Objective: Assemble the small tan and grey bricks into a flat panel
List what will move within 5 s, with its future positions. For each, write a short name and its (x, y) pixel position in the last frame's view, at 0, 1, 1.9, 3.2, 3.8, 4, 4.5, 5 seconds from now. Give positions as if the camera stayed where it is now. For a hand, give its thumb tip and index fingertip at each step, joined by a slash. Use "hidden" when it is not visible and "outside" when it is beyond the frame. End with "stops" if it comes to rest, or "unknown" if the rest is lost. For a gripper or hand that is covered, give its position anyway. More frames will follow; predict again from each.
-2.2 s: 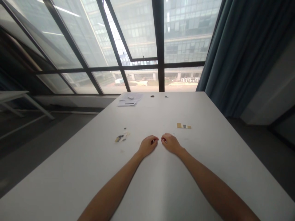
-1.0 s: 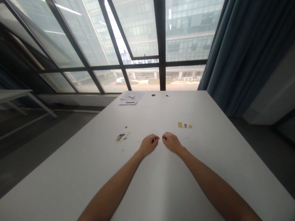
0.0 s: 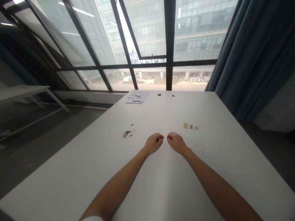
tan flat brick: (124, 134) hidden (120, 137) (166, 136) stops
left hand: (162, 139)/(164, 139) (123, 136)/(126, 133) (123, 138)/(125, 136) (165, 139)/(167, 134) stops
right hand: (168, 138)/(168, 140) (169, 138)/(169, 141) (170, 138)/(169, 141) (167, 138)/(166, 134) stops

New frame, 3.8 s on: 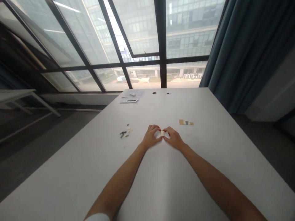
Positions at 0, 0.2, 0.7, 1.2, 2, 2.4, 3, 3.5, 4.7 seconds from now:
tan flat brick: (162, 133) (163, 133) (163, 133) (163, 133) (163, 133) (163, 133) (163, 134) (163, 134) (182, 123)
right hand: (165, 136)/(163, 132) (165, 136)/(163, 133) (165, 137)/(163, 133) (165, 137)/(163, 132) (165, 137)/(162, 132) (165, 137)/(162, 132) (165, 137)/(162, 132) (165, 137)/(162, 132) (182, 126)/(182, 123)

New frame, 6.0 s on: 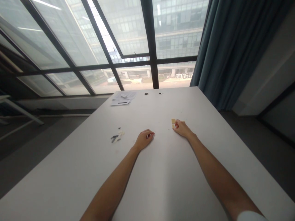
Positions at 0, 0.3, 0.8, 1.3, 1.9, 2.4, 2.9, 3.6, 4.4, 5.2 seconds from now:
left hand: (152, 134)/(155, 136) (153, 135)/(155, 135) (153, 135)/(155, 136) (153, 135)/(155, 136) (156, 137)/(158, 138) (156, 137)/(158, 138) (156, 137)/(158, 138) (147, 129)/(150, 129) (118, 138)/(114, 139) (116, 141)/(113, 141)
right hand: (176, 128)/(175, 126) (175, 128)/(175, 125) (175, 128)/(175, 125) (175, 128)/(175, 126) (161, 132)/(160, 132) (159, 136)/(159, 137) stops

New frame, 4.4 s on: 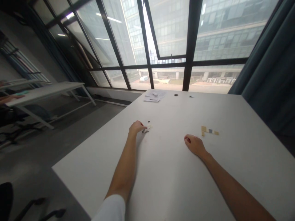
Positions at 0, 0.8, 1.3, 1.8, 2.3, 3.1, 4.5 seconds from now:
grey brick: hidden hidden (176, 130) (183, 136) stops
left hand: (147, 129)/(143, 129) (144, 131)/(142, 130) (175, 131)/(174, 132) (181, 137)/(180, 138) (181, 137)/(181, 138) (180, 139)/(182, 134) (180, 139)/(182, 135)
right hand: (187, 139)/(186, 141) (187, 139)/(186, 141) (186, 139)/(183, 136) (185, 139)/(183, 133) (184, 139)/(183, 136) stops

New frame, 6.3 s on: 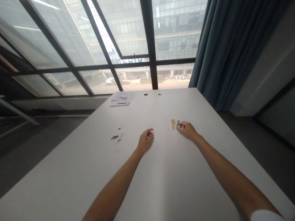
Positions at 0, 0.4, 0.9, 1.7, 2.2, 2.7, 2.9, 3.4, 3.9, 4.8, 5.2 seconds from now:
left hand: (152, 135)/(153, 130) (152, 135)/(154, 132) (152, 135)/(154, 132) (152, 136)/(154, 132) (152, 136)/(154, 131) (152, 136)/(154, 131) (152, 136)/(154, 131) (152, 136)/(154, 131) (152, 136)/(154, 131) (158, 141)/(159, 143) (158, 142)/(159, 143)
right hand: (178, 128)/(177, 125) (177, 129)/(177, 129) (178, 129)/(178, 131) (176, 128)/(176, 128) (177, 128)/(176, 128) (177, 128)/(175, 128) (176, 128)/(175, 128) (176, 128)/(175, 128) (176, 128)/(175, 128) (163, 139)/(164, 140) (164, 139)/(165, 141)

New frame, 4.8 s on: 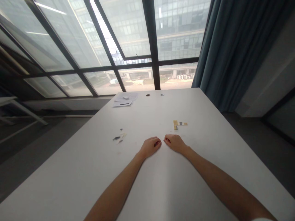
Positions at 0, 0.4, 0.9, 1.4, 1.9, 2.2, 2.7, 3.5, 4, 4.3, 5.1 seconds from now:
small white brick: hidden hidden hidden hidden hidden hidden hidden (125, 135) (154, 138) (162, 142) (163, 141)
left hand: (160, 143)/(161, 144) (160, 143)/(161, 145) (160, 143)/(161, 145) (161, 143)/(161, 144) (159, 142)/(160, 144) (146, 135)/(146, 135) (122, 138)/(121, 137) (126, 136)/(124, 136) (153, 139)/(153, 139) (160, 143)/(161, 142) (161, 142)/(162, 141)

